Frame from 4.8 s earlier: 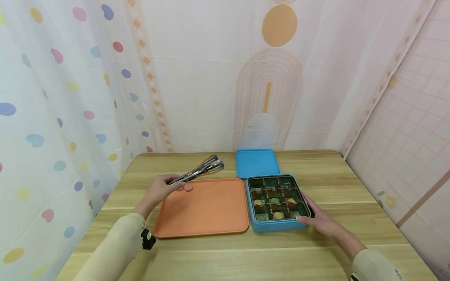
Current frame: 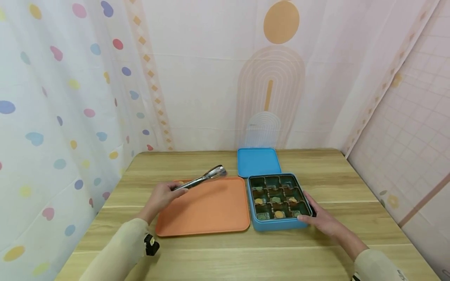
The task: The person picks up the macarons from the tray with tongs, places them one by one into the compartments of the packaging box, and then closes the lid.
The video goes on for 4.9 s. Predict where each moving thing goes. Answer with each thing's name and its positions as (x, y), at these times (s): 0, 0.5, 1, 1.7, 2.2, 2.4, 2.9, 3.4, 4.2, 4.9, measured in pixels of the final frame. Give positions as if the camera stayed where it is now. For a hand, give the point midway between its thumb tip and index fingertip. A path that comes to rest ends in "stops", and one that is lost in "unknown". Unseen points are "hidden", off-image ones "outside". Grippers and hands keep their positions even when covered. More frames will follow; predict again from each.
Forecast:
metal tongs: (199, 180) (215, 177) (231, 177) (247, 177) (249, 179) (249, 179) (247, 178) (240, 176) (210, 174) (183, 178)
pink macaron: (223, 173) (240, 172) (256, 171) (272, 175) (275, 180) (272, 188) stops
left hand: (177, 190) (194, 185) (210, 183) (225, 183) (228, 186) (228, 186) (226, 185) (221, 182) (191, 182) (163, 186)

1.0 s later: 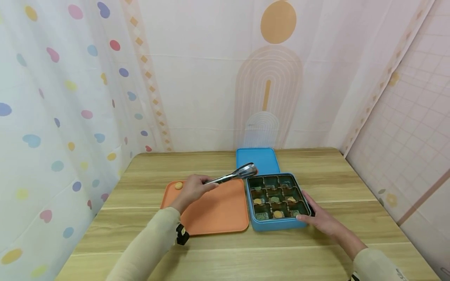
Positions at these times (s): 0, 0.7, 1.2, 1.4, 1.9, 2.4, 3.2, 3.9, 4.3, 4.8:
metal tongs: (230, 177) (246, 177) (248, 179) (247, 179) (246, 178) (239, 176) (208, 175) (181, 179) (169, 182) (157, 190)
pink macaron: (255, 171) (270, 175) (274, 180) (271, 188) stops
left hand: (208, 183) (223, 183) (226, 186) (226, 186) (225, 185) (219, 183) (189, 183) (162, 187) (150, 191) (138, 199)

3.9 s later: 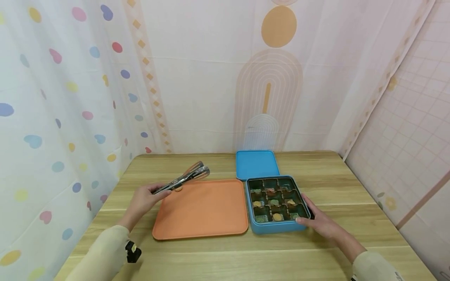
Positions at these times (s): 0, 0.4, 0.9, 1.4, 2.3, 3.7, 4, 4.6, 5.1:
metal tongs: (181, 180) (169, 183) (156, 192) (153, 198) (157, 200) (174, 190) (185, 185) (212, 181) (235, 179)
yellow macaron: (178, 188) (178, 188) (178, 188) (178, 188) (180, 189) (196, 180) (208, 177) (235, 174) (258, 173)
left hand: (161, 188) (149, 192) (137, 201) (133, 207) (137, 210) (155, 199) (164, 195) (190, 191) (215, 187)

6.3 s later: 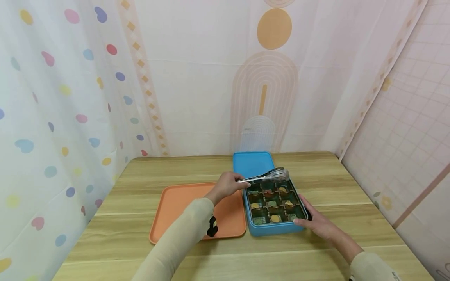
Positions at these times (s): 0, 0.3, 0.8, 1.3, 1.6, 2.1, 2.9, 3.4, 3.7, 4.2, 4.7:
metal tongs: (262, 177) (255, 174) (230, 171) (199, 169) (183, 171) (170, 174) (163, 180) (163, 182) (162, 183) (161, 185) (159, 186)
left hand: (235, 186) (231, 181) (209, 178) (180, 178) (164, 178) (152, 181) (146, 188) (147, 190) (146, 191) (146, 184) (152, 174)

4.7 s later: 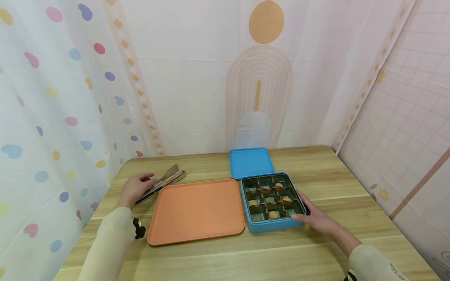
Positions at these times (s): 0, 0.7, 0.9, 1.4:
left hand: (148, 175) (186, 163) (199, 162) (215, 163)

